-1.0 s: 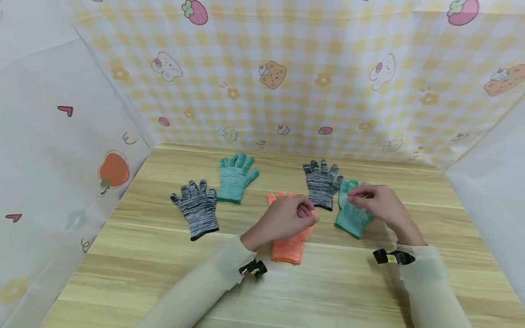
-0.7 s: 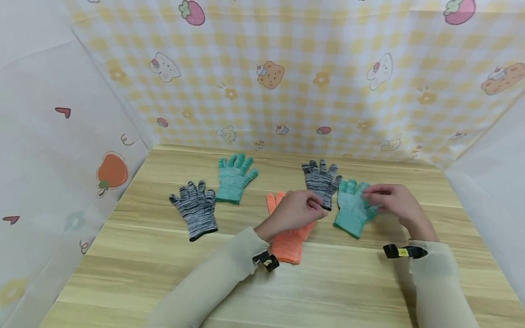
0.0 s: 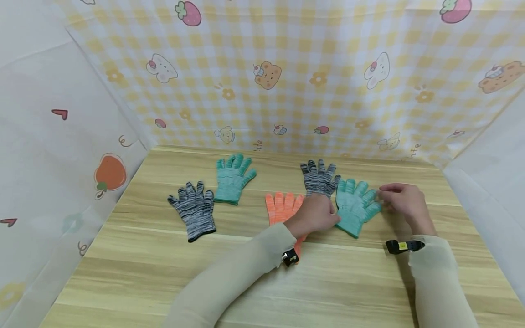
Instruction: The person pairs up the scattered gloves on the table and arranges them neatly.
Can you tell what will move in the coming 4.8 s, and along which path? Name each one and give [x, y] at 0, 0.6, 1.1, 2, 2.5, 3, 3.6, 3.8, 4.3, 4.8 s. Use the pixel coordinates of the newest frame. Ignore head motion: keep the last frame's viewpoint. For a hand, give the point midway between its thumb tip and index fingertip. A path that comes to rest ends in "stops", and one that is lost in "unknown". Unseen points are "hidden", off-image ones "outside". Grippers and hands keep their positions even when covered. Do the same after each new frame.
teal knit glove: [354, 209] [354, 209] [357, 209] [361, 222] [357, 237] stops
left hand: [331, 220] [331, 221] [328, 220] [333, 239] [333, 258] [333, 262] [335, 261] stops
right hand: [379, 191] [377, 194] [380, 192] [381, 193] [374, 208] [373, 212] [372, 211] [373, 212] [373, 212] [374, 206]

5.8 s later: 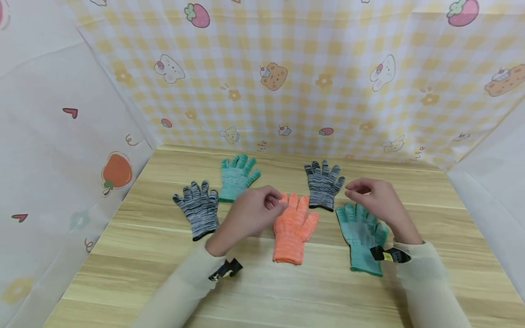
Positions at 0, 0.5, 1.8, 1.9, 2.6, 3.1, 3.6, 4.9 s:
teal knit glove: [237, 178] [237, 178] [237, 178] [239, 182] [244, 187] [244, 188] [243, 188] [256, 183]
left hand: [281, 204] [237, 183] [221, 198] [222, 199] [224, 205] [223, 206] [221, 205] [239, 193]
right hand: [344, 190] [317, 178] [264, 166] [263, 167] [262, 170] [264, 169] [263, 164] [278, 155]

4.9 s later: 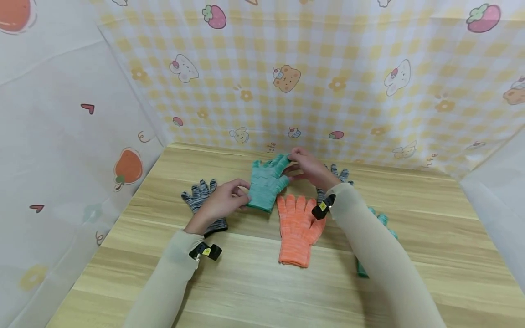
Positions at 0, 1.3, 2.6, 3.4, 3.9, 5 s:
teal knit glove: [267, 184] [295, 193] [336, 213] [364, 232] [375, 238] [376, 238]
left hand: [248, 193] [275, 204] [318, 227] [348, 248] [360, 255] [365, 256]
right hand: [288, 157] [320, 163] [357, 179] [379, 194] [388, 201] [388, 201]

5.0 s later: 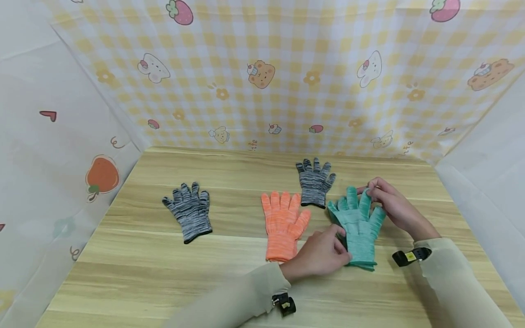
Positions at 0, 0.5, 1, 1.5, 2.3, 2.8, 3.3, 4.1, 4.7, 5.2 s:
left hand: [348, 247] [346, 249] [346, 248] [346, 247] [349, 253] [347, 259] [349, 260] [353, 267] [355, 271] [355, 272]
right hand: [368, 191] [365, 195] [369, 199] [372, 202] [375, 208] [380, 228] [381, 228] [362, 200] [362, 202] [347, 199]

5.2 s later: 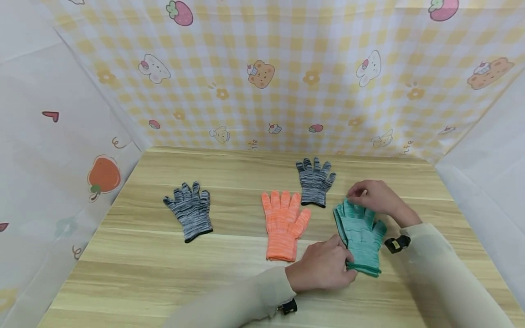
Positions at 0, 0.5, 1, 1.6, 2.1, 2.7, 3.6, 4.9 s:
left hand: [355, 271] [354, 271] [354, 271] [354, 271] [354, 272] [355, 268] [359, 271] [336, 250]
right hand: [347, 198] [343, 199] [336, 210] [336, 208] [343, 206] [366, 235] [365, 239] [350, 223]

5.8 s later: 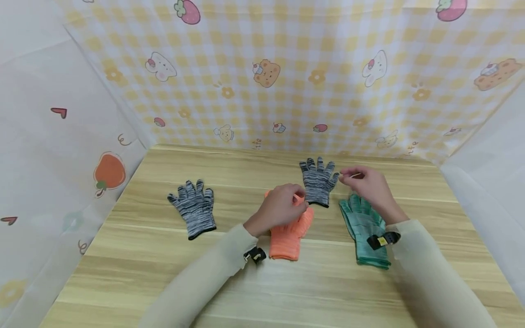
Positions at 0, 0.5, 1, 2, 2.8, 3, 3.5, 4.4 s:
gray striped knit glove: [318, 182] [318, 182] [318, 182] [321, 181] [324, 172] [323, 171] [316, 177] [292, 193]
left hand: [305, 199] [298, 194] [300, 195] [302, 196] [306, 185] [305, 183] [296, 190] [272, 208]
right hand: [338, 175] [334, 166] [333, 167] [335, 168] [338, 155] [338, 154] [332, 158] [308, 170]

